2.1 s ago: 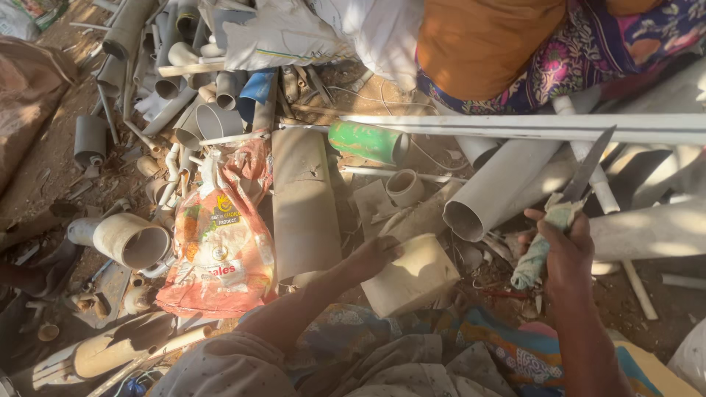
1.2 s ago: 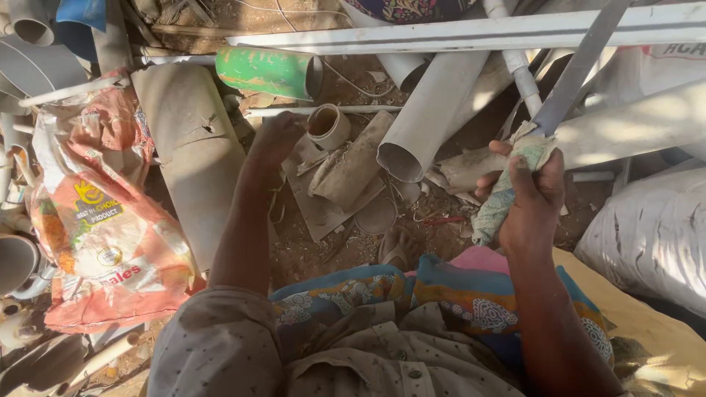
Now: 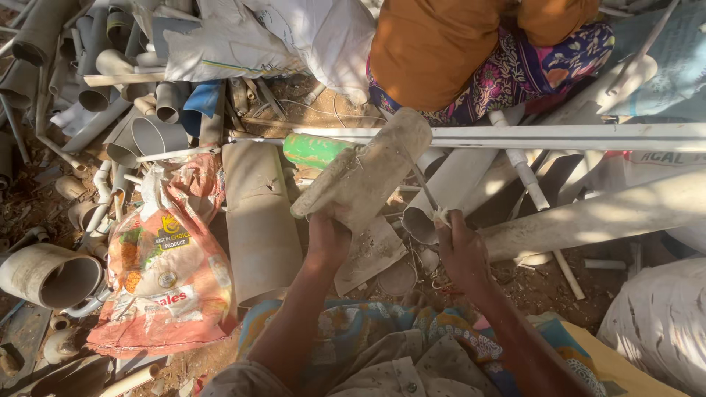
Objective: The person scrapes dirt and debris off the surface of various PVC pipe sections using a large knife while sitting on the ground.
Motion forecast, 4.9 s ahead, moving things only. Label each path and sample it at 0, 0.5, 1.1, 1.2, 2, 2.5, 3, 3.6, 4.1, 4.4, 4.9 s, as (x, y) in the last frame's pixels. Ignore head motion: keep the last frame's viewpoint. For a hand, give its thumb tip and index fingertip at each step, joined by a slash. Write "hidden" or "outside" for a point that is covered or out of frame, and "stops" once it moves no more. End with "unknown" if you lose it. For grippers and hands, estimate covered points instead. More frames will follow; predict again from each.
large knife with cloth-wrapped handle: (435, 205) (427, 211) (387, 208) (417, 183) (409, 191) (377, 201) (408, 191) (390, 202) (381, 209) (398, 193) (354, 234)
dirty PVC pipe section with tied-on stub: (373, 171) (389, 214) (373, 173) (388, 178) (377, 189) (353, 189) (374, 194) (373, 190) (374, 196) (373, 176) (352, 171)
left hand: (343, 221)/(343, 210) (366, 216)/(377, 212) (335, 202)/(349, 195) (341, 207)/(353, 203) (375, 222)/(373, 214) (359, 209)/(361, 209) (346, 207)/(345, 210) (310, 210)/(324, 202) (312, 212)/(325, 199) (309, 206)/(325, 190) (310, 199)/(335, 189)
right hand: (438, 224)/(445, 221) (420, 239)/(426, 227) (405, 224)/(410, 206) (412, 212)/(419, 204) (403, 222)/(412, 212) (396, 229)/(402, 217) (404, 223)/(412, 213) (406, 222)/(409, 211) (394, 241)/(397, 232) (396, 229)/(405, 220) (373, 254)/(379, 235)

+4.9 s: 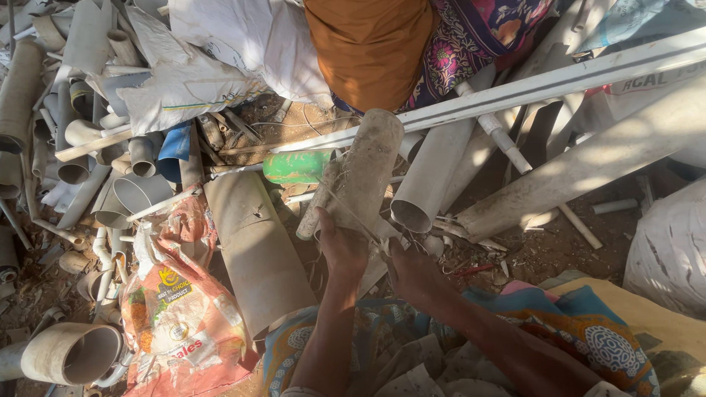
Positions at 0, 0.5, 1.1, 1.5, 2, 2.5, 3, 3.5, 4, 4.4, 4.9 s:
large knife with cloth-wrapped handle: (373, 238) (389, 203) (383, 213) (366, 236) (423, 172) (370, 226) (418, 179) (379, 221) (399, 202) (439, 166) (433, 177)
dirty PVC pipe section with tied-on stub: (362, 176) (370, 178) (386, 180) (382, 175) (386, 177) (371, 184) (364, 169) (376, 178) (374, 186) (370, 186) (365, 166)
left hand: (326, 208)/(350, 196) (331, 204)/(351, 193) (344, 201)/(361, 195) (325, 200)/(347, 191) (329, 214)/(336, 206) (325, 206)/(342, 210) (306, 213)/(330, 197) (314, 210)/(336, 201) (324, 212)/(333, 208) (338, 218)/(343, 236) (315, 213)/(327, 217)
right hand: (393, 256)/(398, 237) (398, 235)/(405, 223) (397, 237)/(404, 224) (393, 247)/(397, 236) (417, 212)/(423, 205) (395, 239)/(397, 226) (414, 213)/(419, 202) (403, 234)/(407, 219) (411, 219)/(418, 211) (433, 193)/(441, 186) (434, 191)/(441, 192)

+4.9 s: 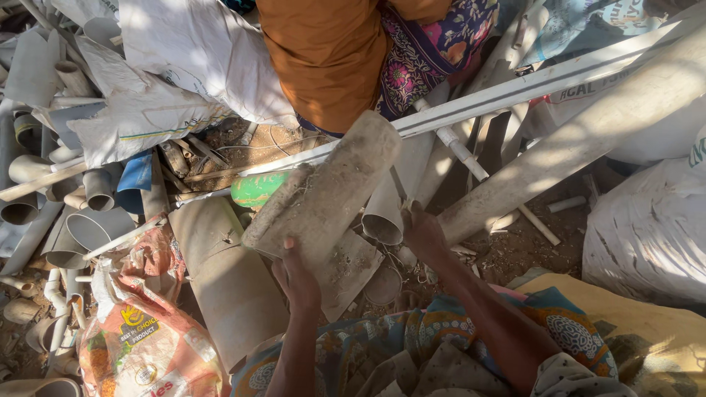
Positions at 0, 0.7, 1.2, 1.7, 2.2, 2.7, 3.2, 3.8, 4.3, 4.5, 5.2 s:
large knife with cloth-wrapped handle: (403, 196) (403, 191) (402, 193) (341, 259) (380, 205) (354, 244) (360, 233) (382, 209) (351, 237) (377, 218) (384, 214)
dirty PVC pipe section with tied-on stub: (335, 190) (340, 196) (355, 216) (334, 206) (336, 204) (327, 205) (354, 208) (340, 205) (317, 192) (332, 201) (319, 199)
left hand: (286, 239)/(299, 242) (302, 236)/(317, 223) (289, 240)/(312, 236) (285, 241)/(308, 224) (282, 246)/(303, 227) (299, 239)/(332, 222) (297, 235)/(318, 225) (288, 245)/(303, 227) (278, 243)/(292, 224) (287, 246)/(301, 230) (287, 241)/(298, 223)
right hand: (404, 210)/(412, 211) (405, 215)/(414, 213) (392, 226)/(403, 216) (372, 261)/(374, 251) (379, 236)/(387, 230) (363, 267)/(368, 249) (378, 247)/(382, 236) (389, 242)/(393, 226) (375, 259)/(378, 236) (383, 246)/(389, 231) (394, 240)/(397, 231)

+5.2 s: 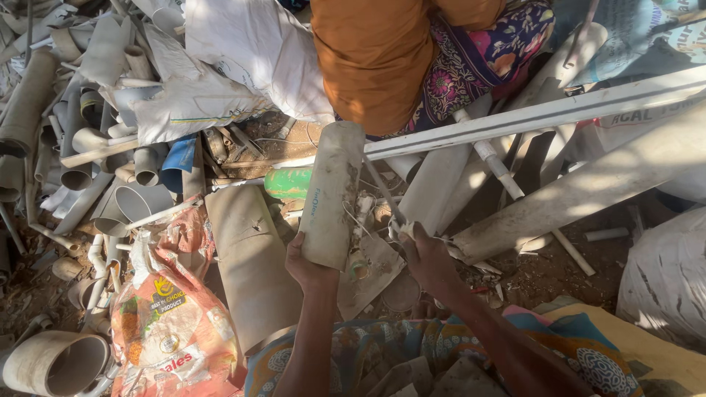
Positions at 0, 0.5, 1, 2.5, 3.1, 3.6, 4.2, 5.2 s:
large knife with cloth-wrapped handle: (397, 214) (385, 241) (394, 227) (414, 199) (385, 224) (426, 188) (439, 199) (432, 211)
dirty PVC pipe section with tied-on stub: (333, 195) (275, 200) (289, 193) (366, 201) (360, 208) (373, 212) (383, 220) (396, 221)
left hand: (300, 235)/(311, 218) (274, 236)/(281, 218) (272, 234)/(286, 211) (327, 240)/(333, 231) (329, 238)/(336, 231) (370, 253)/(366, 243) (380, 253)/(376, 256) (384, 265)/(382, 263)
right hand: (405, 240)/(409, 232) (389, 265)/(394, 261) (395, 253)/(401, 248) (411, 225)/(416, 216) (404, 236)/(412, 225) (419, 217)/(427, 216) (428, 219)/(432, 226) (418, 229)/(428, 227)

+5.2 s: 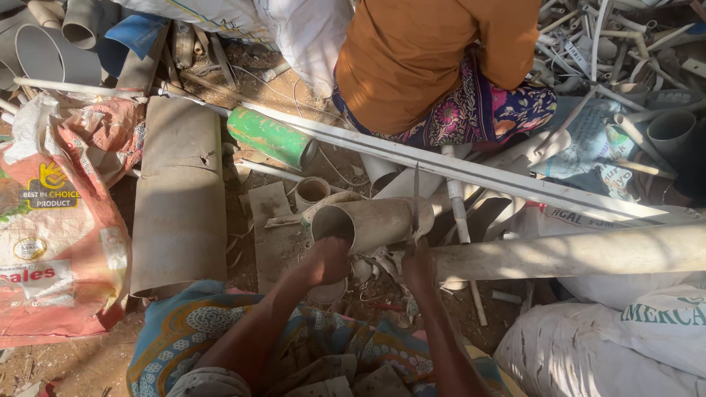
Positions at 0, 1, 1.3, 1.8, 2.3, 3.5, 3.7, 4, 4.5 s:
large knife with cloth-wrapped handle: (415, 229) (406, 231) (408, 235) (376, 248) (397, 238) (405, 241) (380, 239) (386, 243) (398, 241)
dirty PVC pipe section with tied-on stub: (373, 224) (363, 217) (367, 218) (368, 217) (359, 216) (361, 214) (356, 211) (351, 221) (363, 223)
left hand: (345, 260)/(342, 257) (357, 255)/(352, 246) (358, 255)/(356, 249) (358, 255)/(356, 247) (356, 254)/(353, 248) (356, 251)/(351, 244) (355, 247)/(351, 240) (358, 246)/(351, 255) (355, 255)/(355, 257)
right hand: (398, 240)/(402, 242) (393, 252)/(397, 252) (392, 250)/(395, 252) (386, 259)/(390, 260) (385, 255)/(391, 251) (399, 251)/(405, 246) (390, 253)/(397, 248) (384, 259)/(388, 258) (395, 255)/(401, 254)

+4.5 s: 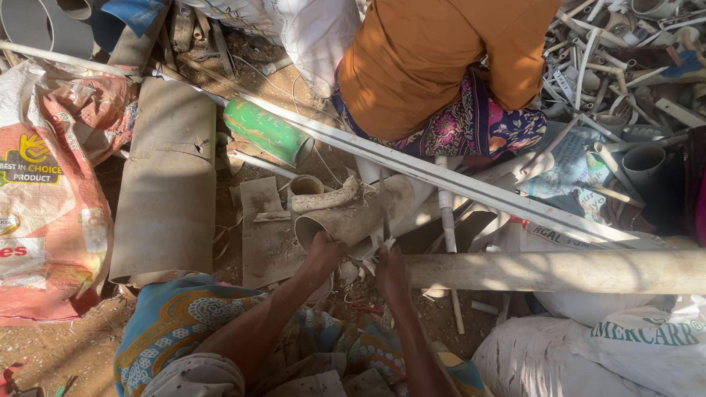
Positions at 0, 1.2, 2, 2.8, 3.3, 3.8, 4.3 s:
large knife with cloth-wrapped handle: (387, 234) (409, 229) (406, 229) (388, 212) (547, 230) (551, 230) (594, 248)
dirty PVC pipe section with tied-on stub: (355, 214) (355, 213) (328, 204) hidden hidden hidden hidden
long light grey PVC pipe section: (416, 198) (416, 198) (416, 198) (416, 198) (416, 198) (401, 194) (406, 210)
left hand: (346, 245)/(345, 247) (350, 225)/(344, 236) (315, 207)/(291, 209) (240, 15)/(218, 7) (364, 220)/(352, 237) (370, 222)/(361, 232) (331, 228)/(327, 234)
right hand: (384, 247)/(389, 247) (395, 241)/(397, 246) (401, 244)/(400, 246) (392, 228)/(395, 229) (537, 229)/(528, 222) (542, 230)/(534, 223) (582, 246)/(572, 233)

